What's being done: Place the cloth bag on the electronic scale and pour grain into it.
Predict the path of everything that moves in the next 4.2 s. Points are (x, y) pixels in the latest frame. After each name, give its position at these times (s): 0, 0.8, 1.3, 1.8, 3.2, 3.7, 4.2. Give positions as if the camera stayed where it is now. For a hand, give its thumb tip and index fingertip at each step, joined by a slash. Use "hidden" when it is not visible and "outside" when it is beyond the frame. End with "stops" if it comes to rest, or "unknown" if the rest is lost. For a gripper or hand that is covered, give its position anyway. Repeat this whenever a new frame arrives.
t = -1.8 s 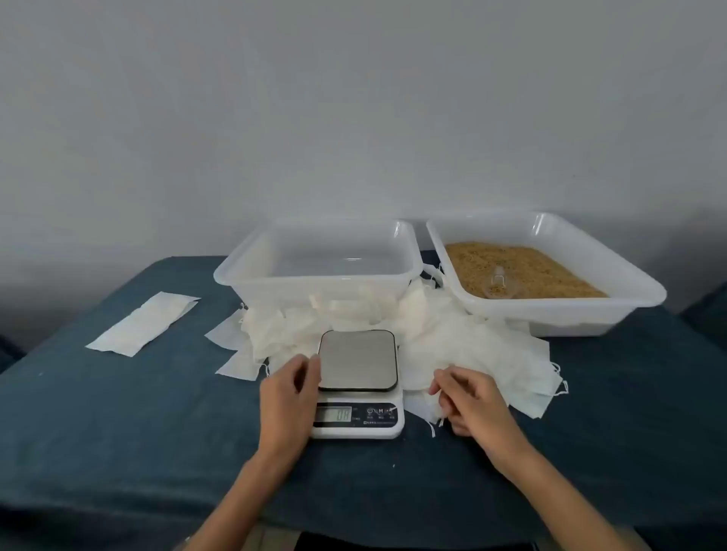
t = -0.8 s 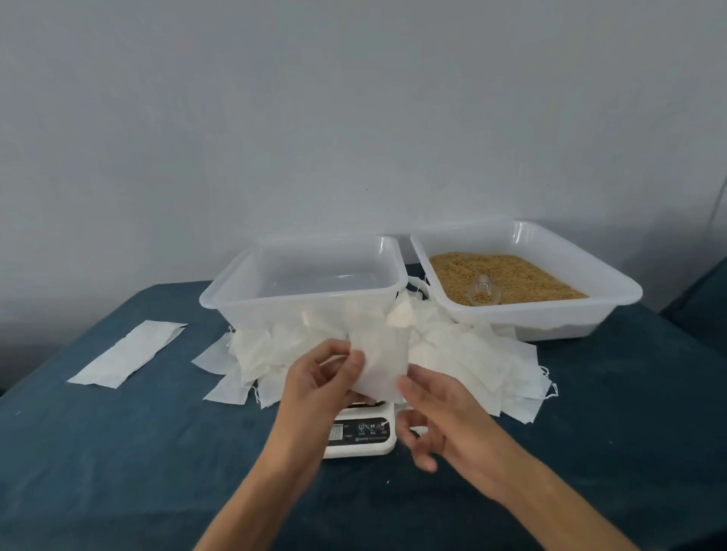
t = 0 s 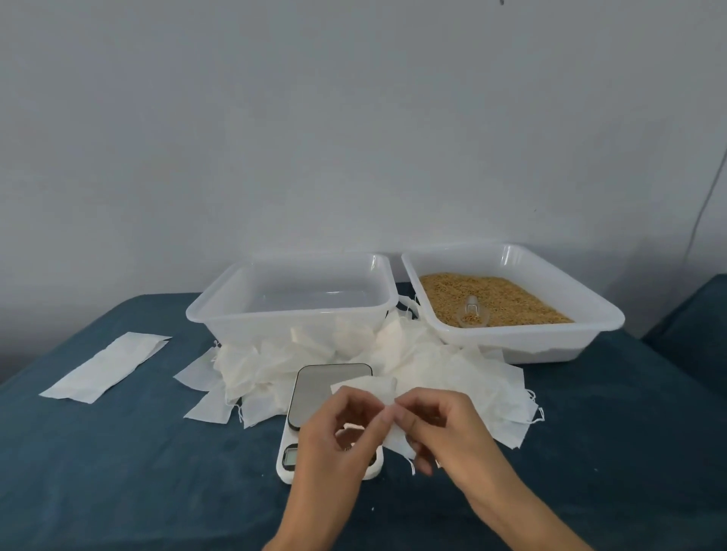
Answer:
white cloth drawstring bag: (369, 398) (371, 411) (386, 391) (370, 404) (348, 359) (335, 341) (339, 340)
left hand: (390, 413)/(386, 418) (375, 400)/(383, 398) (367, 390)/(336, 346) (360, 391)/(369, 386) (367, 355)/(365, 341) (360, 335)/(355, 330) (361, 342)/(357, 331)
right hand: (388, 405)/(385, 421) (396, 406)/(380, 413) (402, 390)/(401, 411) (393, 394)/(394, 413) (452, 298)/(439, 308) (464, 296)/(481, 304) (500, 309)/(507, 306)

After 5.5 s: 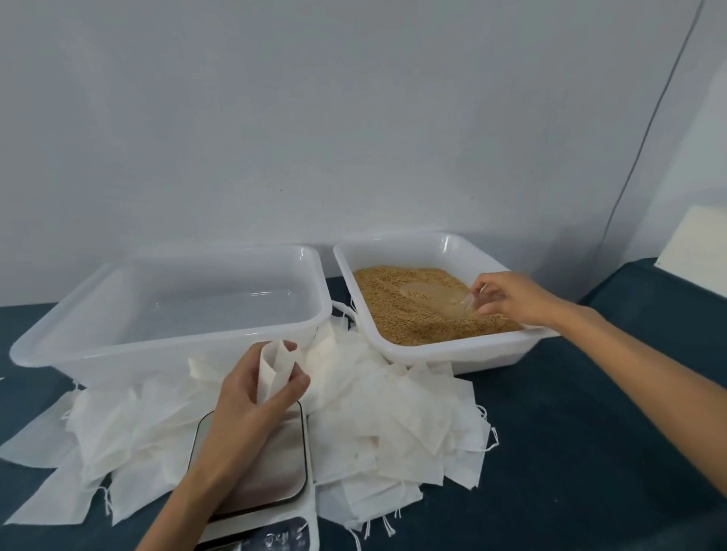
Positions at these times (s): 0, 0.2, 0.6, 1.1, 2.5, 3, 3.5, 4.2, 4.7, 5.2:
white cloth drawstring bag: (276, 375) (278, 383) (275, 400) (267, 406) (274, 414) stops
clear plastic scoop: (445, 299) (427, 293) (344, 338) (313, 342) (293, 348) (293, 349) (291, 349) (296, 347) (283, 349) (304, 331)
left hand: (304, 374)/(298, 354) (312, 381)/(308, 361) (301, 396)/(291, 389) (288, 399)/(279, 379) (291, 408)/(284, 377) (288, 410)/(283, 381) (292, 411)/(280, 373) (295, 412)/(281, 374) (286, 405)/(277, 373) (263, 415)/(271, 375)
right hand: (480, 314)/(473, 301) (465, 308)/(456, 295) (397, 326)/(375, 310) (372, 317)/(346, 308) (367, 310)/(338, 303) (366, 312)/(339, 303) (365, 309)/(338, 302) (369, 302)/(341, 298) (359, 286)/(337, 292) (381, 288)/(357, 288)

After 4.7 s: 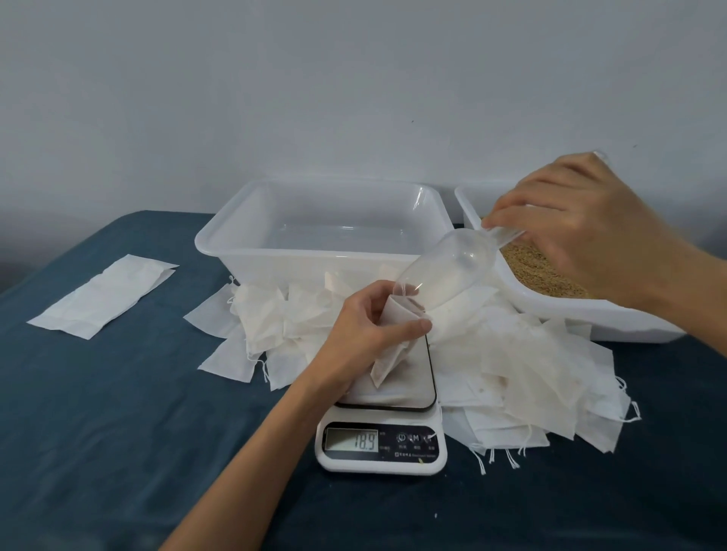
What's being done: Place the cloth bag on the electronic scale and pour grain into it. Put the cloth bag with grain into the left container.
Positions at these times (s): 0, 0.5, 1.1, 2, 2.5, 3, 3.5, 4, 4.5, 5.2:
white cloth drawstring bag: (396, 339) (398, 340) (419, 237) (407, 262) stops
white cloth drawstring bag: hidden hidden hidden hidden hidden hidden (411, 274) (415, 280) (426, 302) (431, 290)
clear plastic scoop: (454, 266) (468, 254) (564, 269) (600, 261) stops
left hand: (426, 326)/(416, 296) (402, 331)/(410, 297) (416, 208)/(423, 205) (396, 230)/(397, 232) unknown
right hand: (530, 218)/(499, 222) (547, 225)/(518, 221) (620, 276)/(608, 274) (509, 269)/(505, 271) unknown

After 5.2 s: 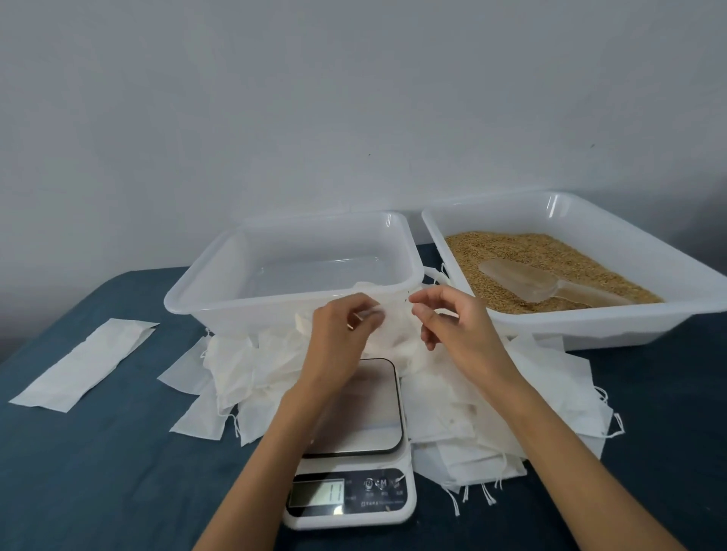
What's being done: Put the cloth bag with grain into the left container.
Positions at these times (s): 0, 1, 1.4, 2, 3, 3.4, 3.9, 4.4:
white cloth drawstring bag: (392, 322) (386, 322) (398, 325) (386, 334) (389, 330) (378, 335) (375, 340) (362, 340)
left hand: (376, 312)/(378, 320) (380, 311)/(360, 305) (399, 321)/(395, 328) (371, 319)/(372, 334) (377, 317)/(382, 331) (364, 319)/(368, 332) (405, 361)/(389, 304) (390, 344)/(380, 315)
right hand: (419, 305)/(413, 302) (401, 321)/(415, 329) (401, 321)/(410, 315) (403, 326)/(396, 329) (377, 337)/(387, 337) (391, 318)/(401, 339) (388, 314)/(384, 336) (367, 273)/(350, 318)

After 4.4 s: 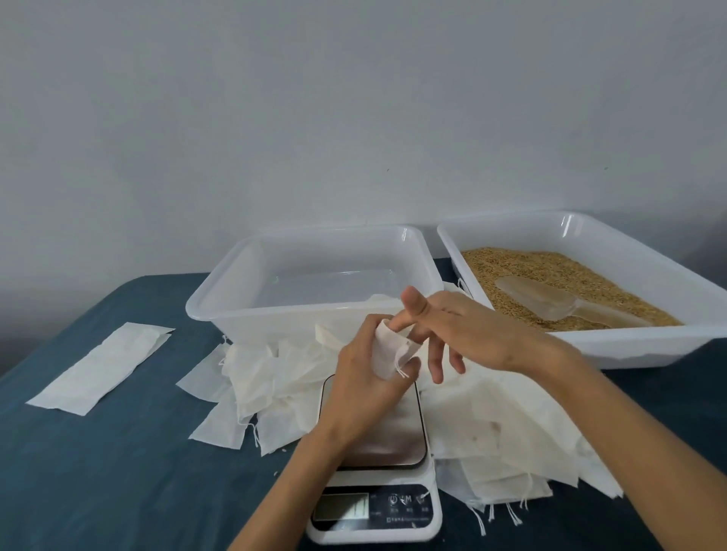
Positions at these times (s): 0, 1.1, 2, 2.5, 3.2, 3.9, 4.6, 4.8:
white cloth drawstring bag: (390, 353) (387, 379) (389, 378) (384, 378) (388, 382) stops
clear plastic scoop: (549, 300) (567, 285) (551, 279) (450, 317) (442, 315) stops
left hand: (415, 358)/(405, 328) (418, 379)/(405, 349) (422, 383)/(406, 353) (417, 378)/(400, 362) (418, 379)/(406, 348) stops
right hand: (404, 288)/(378, 331) (625, 271)/(596, 259) (590, 303)/(576, 282) (493, 317)/(478, 293) (490, 298)/(469, 280) (497, 295)/(472, 276) stops

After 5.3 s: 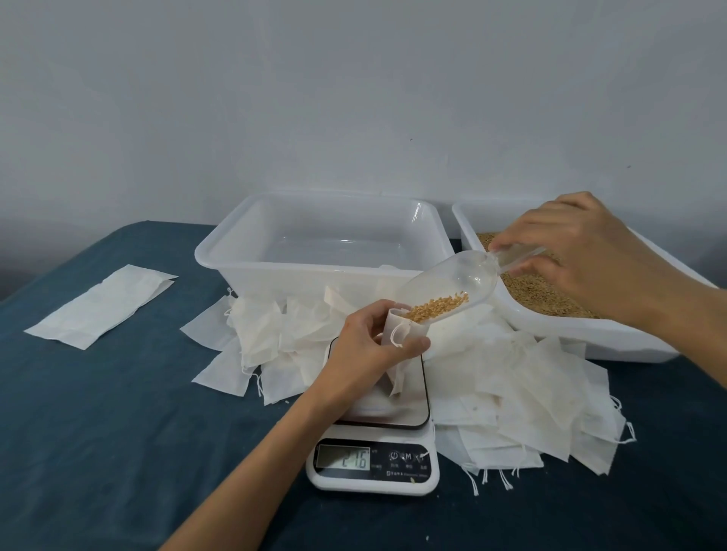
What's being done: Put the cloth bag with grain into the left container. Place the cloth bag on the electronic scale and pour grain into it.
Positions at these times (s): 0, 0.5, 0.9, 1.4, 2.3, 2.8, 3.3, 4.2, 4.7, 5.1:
white cloth drawstring bag: (401, 348) (401, 348) (401, 348) (401, 335) (373, 265) (396, 263) stops
clear plastic scoop: (458, 285) (459, 286) (461, 287) (546, 256) (548, 291) stops
left hand: (429, 343)/(415, 316) (428, 340)/(416, 317) (427, 342)/(415, 318) (405, 317)/(409, 306) (361, 251)/(367, 250) (379, 235)/(378, 236) (361, 285)/(359, 293) (395, 307)/(399, 298) (389, 291)/(376, 305) (387, 290)/(375, 298)
right hand: (516, 270)/(498, 251) (515, 273)/(498, 251) (514, 279)/(498, 258) (570, 287)/(578, 268) (498, 267)/(498, 252) (442, 304)/(433, 298) (427, 322)/(421, 317) (422, 318)/(418, 324) (433, 313)/(430, 297) (441, 303)/(443, 291)

